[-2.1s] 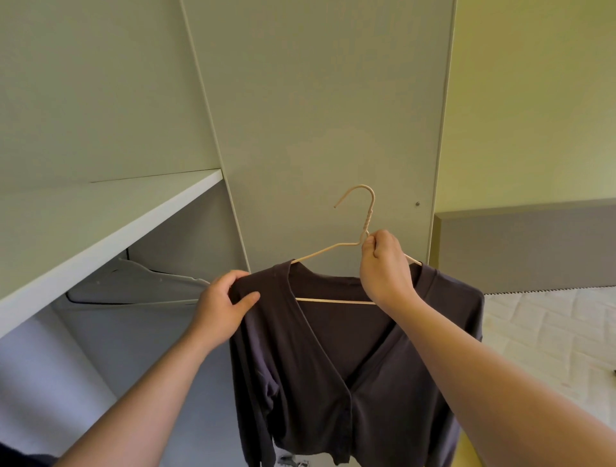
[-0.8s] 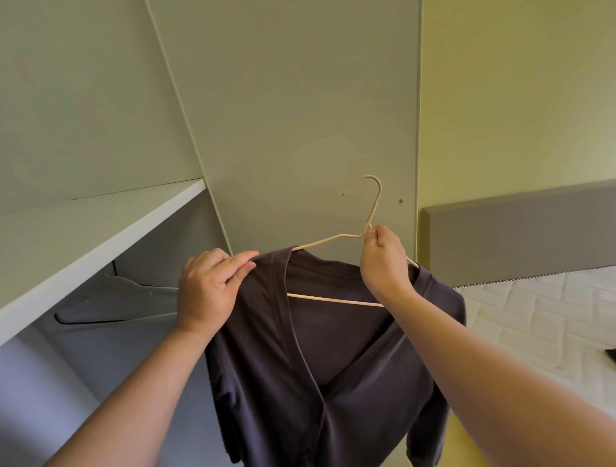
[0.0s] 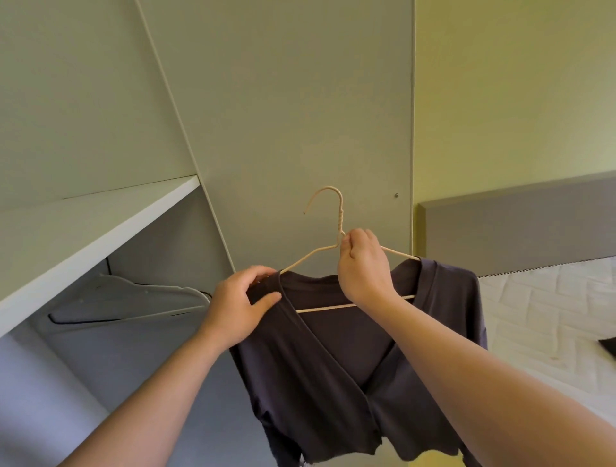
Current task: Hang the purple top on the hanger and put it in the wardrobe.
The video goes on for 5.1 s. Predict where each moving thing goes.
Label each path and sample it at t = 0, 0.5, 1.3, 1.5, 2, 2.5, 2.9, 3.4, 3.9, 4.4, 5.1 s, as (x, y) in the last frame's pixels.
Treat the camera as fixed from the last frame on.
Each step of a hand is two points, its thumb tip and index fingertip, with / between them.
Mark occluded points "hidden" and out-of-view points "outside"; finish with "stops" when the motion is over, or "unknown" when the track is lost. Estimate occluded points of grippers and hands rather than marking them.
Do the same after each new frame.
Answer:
purple V-neck cardigan: (358, 366) (346, 371) (309, 380) (311, 371) (314, 387) (296, 397) (272, 383) (244, 400) (193, 421) (157, 444) (162, 453)
peach wire hanger: (342, 268) (332, 277) (290, 276) (289, 273) (291, 286) (275, 293) (243, 297) (192, 321) (67, 335) (23, 375) outside
left hand: (275, 294)/(277, 279) (280, 279)/(283, 288) (248, 277)/(253, 286) (249, 276)/(254, 285) (250, 288)/(252, 298) (234, 294)/(229, 310) (204, 302)/(201, 316) (151, 329)/(148, 342) (18, 340)/(10, 351) outside (19, 402)/(22, 403)
right hand: (348, 235)/(343, 250) (335, 247)/(332, 263) (379, 276)/(381, 292) (363, 266)/(363, 279) (334, 280)/(335, 284) (323, 287)/(329, 293) (302, 288)/(307, 291) (247, 312)/(252, 315) (140, 319)/(146, 322) (118, 354)/(106, 351) (94, 359)/(110, 365)

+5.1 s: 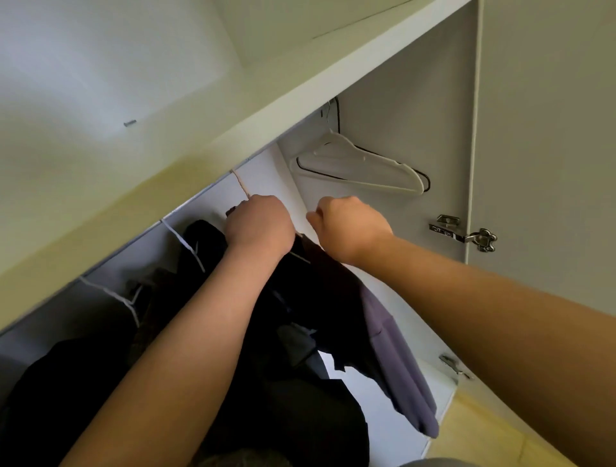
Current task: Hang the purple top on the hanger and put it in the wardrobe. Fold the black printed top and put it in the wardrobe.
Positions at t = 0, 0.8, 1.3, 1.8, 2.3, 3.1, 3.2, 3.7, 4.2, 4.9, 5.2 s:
left hand: (268, 222)/(270, 222) outside unknown
right hand: (313, 210)/(323, 220) outside unknown

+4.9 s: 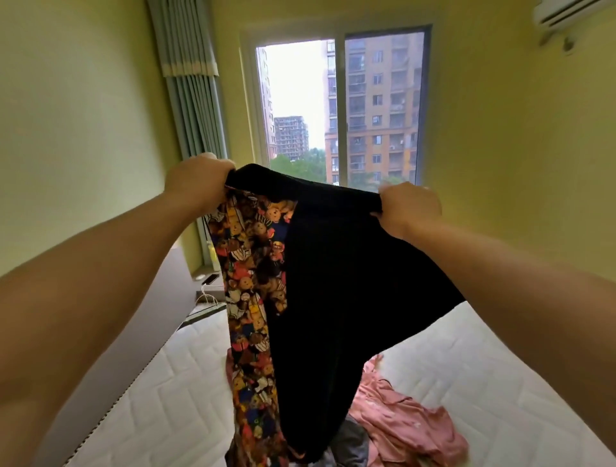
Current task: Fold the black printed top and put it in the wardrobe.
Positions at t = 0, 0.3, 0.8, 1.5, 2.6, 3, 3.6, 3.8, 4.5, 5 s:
black top with teddy bear print: (318, 294) (320, 292) (318, 301) (311, 332) (248, 354) (223, 408) outside (164, 389) (118, 386) (117, 463)
left hand: (218, 183)/(231, 176) (192, 193)/(208, 185) (196, 203)/(207, 199) (267, 183)/(265, 199) (187, 236)/(181, 223) (131, 320)/(117, 324) (44, 432)/(48, 425) (39, 314)/(43, 311) (1, 428)/(22, 416) outside
right hand: (373, 209)/(384, 202) (412, 201)/(397, 196) (398, 208)/(387, 195) (302, 205)/(286, 202) (243, 271)/(260, 277) (293, 368)/(299, 351) (242, 378)/(248, 369) (211, 274)/(207, 268) (187, 366)/(181, 356) outside

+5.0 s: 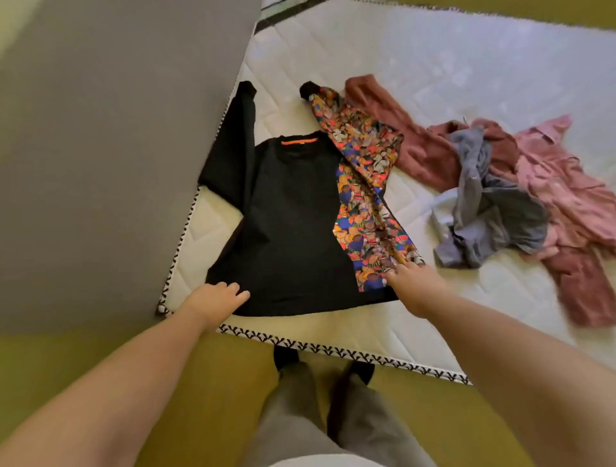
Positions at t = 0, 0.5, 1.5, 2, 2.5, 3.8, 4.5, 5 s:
black top with teddy bear print: (308, 226) (313, 254) (317, 243) (323, 240) (319, 243) (314, 250) stops
left hand: (210, 307)/(248, 284) (236, 363)/(264, 343) (321, 272)/(324, 248) (334, 237)/(331, 199) (334, 237)/(330, 198) (265, 220)/(259, 215) (245, 209)/(229, 208) unknown
right hand: (407, 287)/(393, 273) (415, 341)/(395, 324) (378, 303)/(384, 289) (385, 174)/(396, 177) (352, 181)/(354, 168) (345, 240)/(360, 245) (346, 245)/(353, 245) (346, 247)/(349, 244)

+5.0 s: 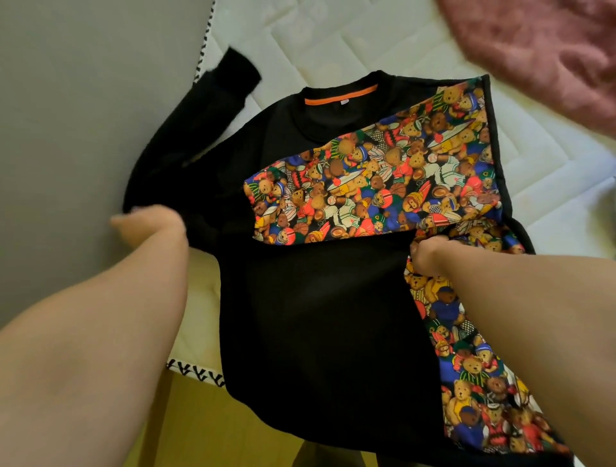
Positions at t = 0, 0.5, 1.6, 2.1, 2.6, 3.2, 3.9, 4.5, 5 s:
black top with teddy bear print: (354, 263) (354, 263) (354, 252) (365, 250) (386, 236) (389, 248) (363, 266) (361, 274) (325, 291)
right hand: (417, 253)/(421, 242) (414, 264)/(421, 258) unknown

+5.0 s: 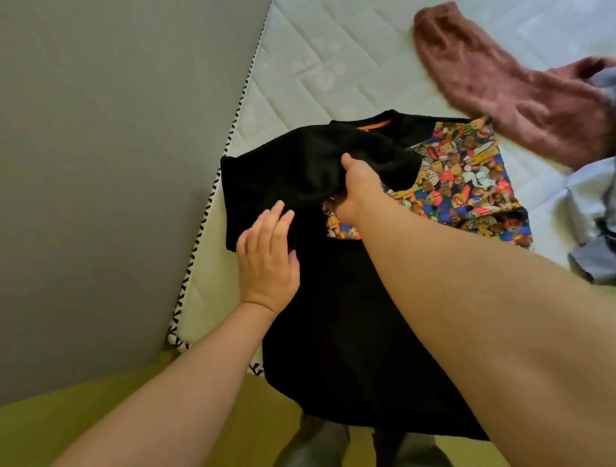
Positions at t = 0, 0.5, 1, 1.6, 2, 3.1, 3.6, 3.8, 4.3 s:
black top with teddy bear print: (371, 265) (406, 258) (401, 260) (400, 253) (392, 251) (391, 228) (389, 166) (385, 191) (382, 210)
left hand: (289, 253)/(283, 211) (306, 246)/(315, 200) (282, 255)/(270, 223) (275, 168)/(268, 177) (264, 174)/(256, 168) (293, 149)/(281, 140) (274, 95)/(274, 96) (280, 180)/(276, 175) (272, 247)/(279, 242)
right hand: (334, 156)/(332, 167) (494, 174)/(490, 171) (482, 193)/(489, 188) (471, 184)/(481, 181) (475, 184)/(505, 162) (468, 138)/(474, 122) (492, 98)/(494, 76) (501, 167)/(501, 156) (496, 217)/(490, 208)

